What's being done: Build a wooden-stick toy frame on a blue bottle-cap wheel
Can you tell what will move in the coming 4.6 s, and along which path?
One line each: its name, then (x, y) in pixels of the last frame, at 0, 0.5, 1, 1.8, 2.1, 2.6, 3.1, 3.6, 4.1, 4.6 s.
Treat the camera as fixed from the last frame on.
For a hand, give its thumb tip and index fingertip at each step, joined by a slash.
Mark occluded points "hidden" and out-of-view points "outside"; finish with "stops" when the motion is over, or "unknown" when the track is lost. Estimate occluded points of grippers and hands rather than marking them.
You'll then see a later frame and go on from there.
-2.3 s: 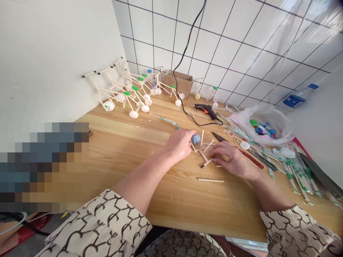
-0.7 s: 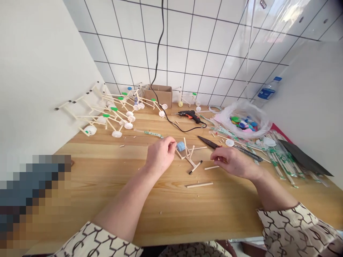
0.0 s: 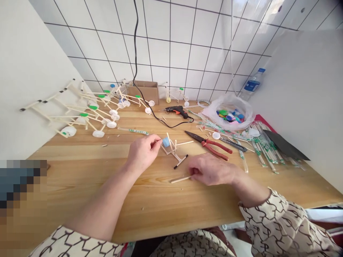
long wooden stick: (182, 179) (173, 176) (175, 163) (183, 172) (193, 164) (187, 149) (187, 151) (189, 153) (187, 165) (190, 162)
short wooden stick: (185, 143) (185, 143) (185, 143) (185, 145) (204, 133) (190, 148) (189, 150) (191, 152) (188, 164) (189, 160)
left hand: (161, 141)/(161, 144) (168, 146)/(165, 152) (171, 159)/(168, 163) (175, 170)/(174, 176) (182, 166)/(180, 171) (186, 158)/(184, 164) (188, 159)/(185, 166) (189, 162)/(186, 167) (182, 153)/(183, 160) (188, 163)/(190, 165)
right hand: (195, 176)/(193, 178) (188, 175)/(185, 179) (188, 166)/(183, 168) (192, 146)/(186, 145) (202, 134)/(201, 138) (188, 151)/(190, 153) (185, 154)/(190, 156) (187, 152)/(187, 158) (185, 166)/(185, 174) (184, 164)/(188, 168)

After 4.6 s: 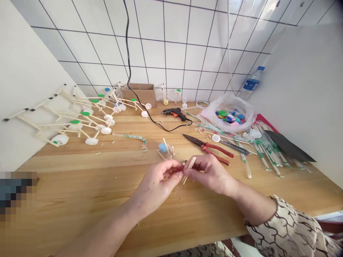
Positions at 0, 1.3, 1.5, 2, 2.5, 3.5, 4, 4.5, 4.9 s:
long wooden stick: (188, 170) (189, 180) stops
short wooden stick: (188, 167) hidden hidden (184, 161) (185, 166) (192, 155) (196, 154) (189, 163) (187, 165)
short wooden stick: hidden (195, 161) (198, 147) (201, 152) (187, 167) (194, 156) (198, 155) (192, 163) (190, 163)
left hand: (186, 172)/(189, 173) (180, 181)/(181, 191) (180, 181)/(181, 190) (186, 171)/(184, 178) (190, 174)/(188, 181) (189, 170)/(187, 172) (187, 171)/(187, 173) (191, 175)/(192, 178) (187, 175)/(187, 179)
right hand: (182, 172)/(187, 177) (206, 160)/(203, 164) (201, 152)/(200, 153) (200, 151)/(203, 153) (184, 166)/(189, 167) (192, 157)/(196, 164) (192, 154)/(197, 160) (186, 163)/(191, 168) (185, 164)/(190, 168)

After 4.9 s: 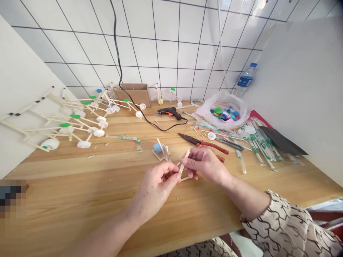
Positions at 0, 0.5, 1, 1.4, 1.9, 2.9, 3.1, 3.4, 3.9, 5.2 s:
short wooden stick: (185, 162) (194, 145) (180, 155) (171, 161) (170, 159) (170, 148) (166, 138) (163, 139) (163, 140) (164, 143)
left hand: (182, 174)/(182, 178) (178, 172)/(181, 176) (178, 168)/(179, 168) (169, 159)/(169, 164) (165, 155)/(165, 159) (161, 141)/(161, 146) (157, 128)/(156, 135) (154, 130)/(153, 135) (155, 131)/(156, 133) (157, 133)/(158, 138)
right hand: (179, 164)/(185, 167) (199, 141)/(203, 143) (188, 153)/(191, 153) (181, 166)/(179, 167) (179, 166)/(182, 172) (180, 155)/(182, 164) (177, 146)/(179, 156) (174, 143)/(176, 154) (175, 147)/(176, 153) (173, 148)/(173, 154)

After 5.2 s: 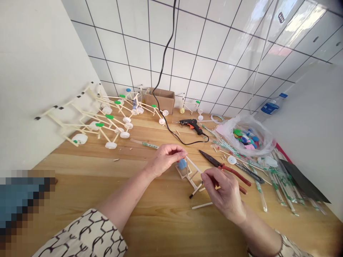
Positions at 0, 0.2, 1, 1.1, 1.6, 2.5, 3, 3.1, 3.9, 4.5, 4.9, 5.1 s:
short wooden stick: (195, 166) (194, 166) (195, 166) (195, 166) (196, 164) (188, 154) (190, 157) stops
black hot glue gun: (191, 124) (191, 124) (191, 124) (191, 124) (191, 124) (191, 124) (197, 114) (211, 107) (240, 148) (234, 160) stops
left hand: (189, 154)/(186, 157) (189, 154)/(186, 157) (189, 154)/(188, 155) (190, 154)/(188, 155) (189, 153)/(185, 157) (181, 147)/(179, 152) (181, 150)/(181, 154) stops
right hand: (205, 175)/(205, 181) (205, 175)/(205, 182) (205, 175)/(205, 181) (205, 175)/(205, 182) (208, 173)/(206, 179) (197, 131)/(197, 130) (202, 126)/(203, 121) (211, 120)/(213, 118) (248, 165)/(235, 161) (244, 178)/(241, 178) unknown

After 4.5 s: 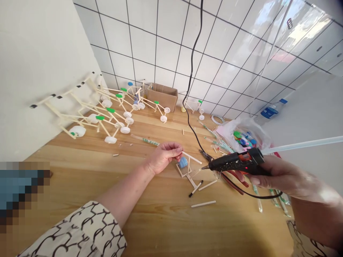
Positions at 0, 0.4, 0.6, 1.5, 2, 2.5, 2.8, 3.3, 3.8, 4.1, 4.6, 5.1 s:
short wooden stick: (192, 158) (192, 158) (192, 158) (191, 156) (191, 155) (191, 156) (191, 155) (191, 154) (196, 157) (197, 159) (197, 161) (197, 163)
black hot glue gun: (238, 161) (237, 161) (237, 162) (225, 148) (219, 146) (220, 147) (220, 146) (213, 127) (192, 124) stops
left hand: (185, 150)/(182, 153) (184, 150)/(182, 153) (185, 150)/(182, 153) (184, 149)/(181, 152) (183, 149)/(181, 151) (183, 149)/(181, 152) (183, 149)/(181, 151) (184, 147)/(182, 149) (188, 149)/(185, 152) (190, 149)/(187, 152) (192, 151)/(189, 154) (192, 152)/(190, 154)

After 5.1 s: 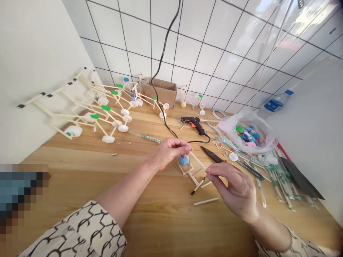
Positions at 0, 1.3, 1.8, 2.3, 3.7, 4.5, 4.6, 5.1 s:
left hand: (193, 149)/(191, 151) (193, 151)/(190, 152) (191, 150)/(190, 152) (193, 152)/(191, 153) (186, 141)/(172, 152) (188, 156)/(187, 151) (189, 156)/(186, 153) (190, 153)/(188, 153)

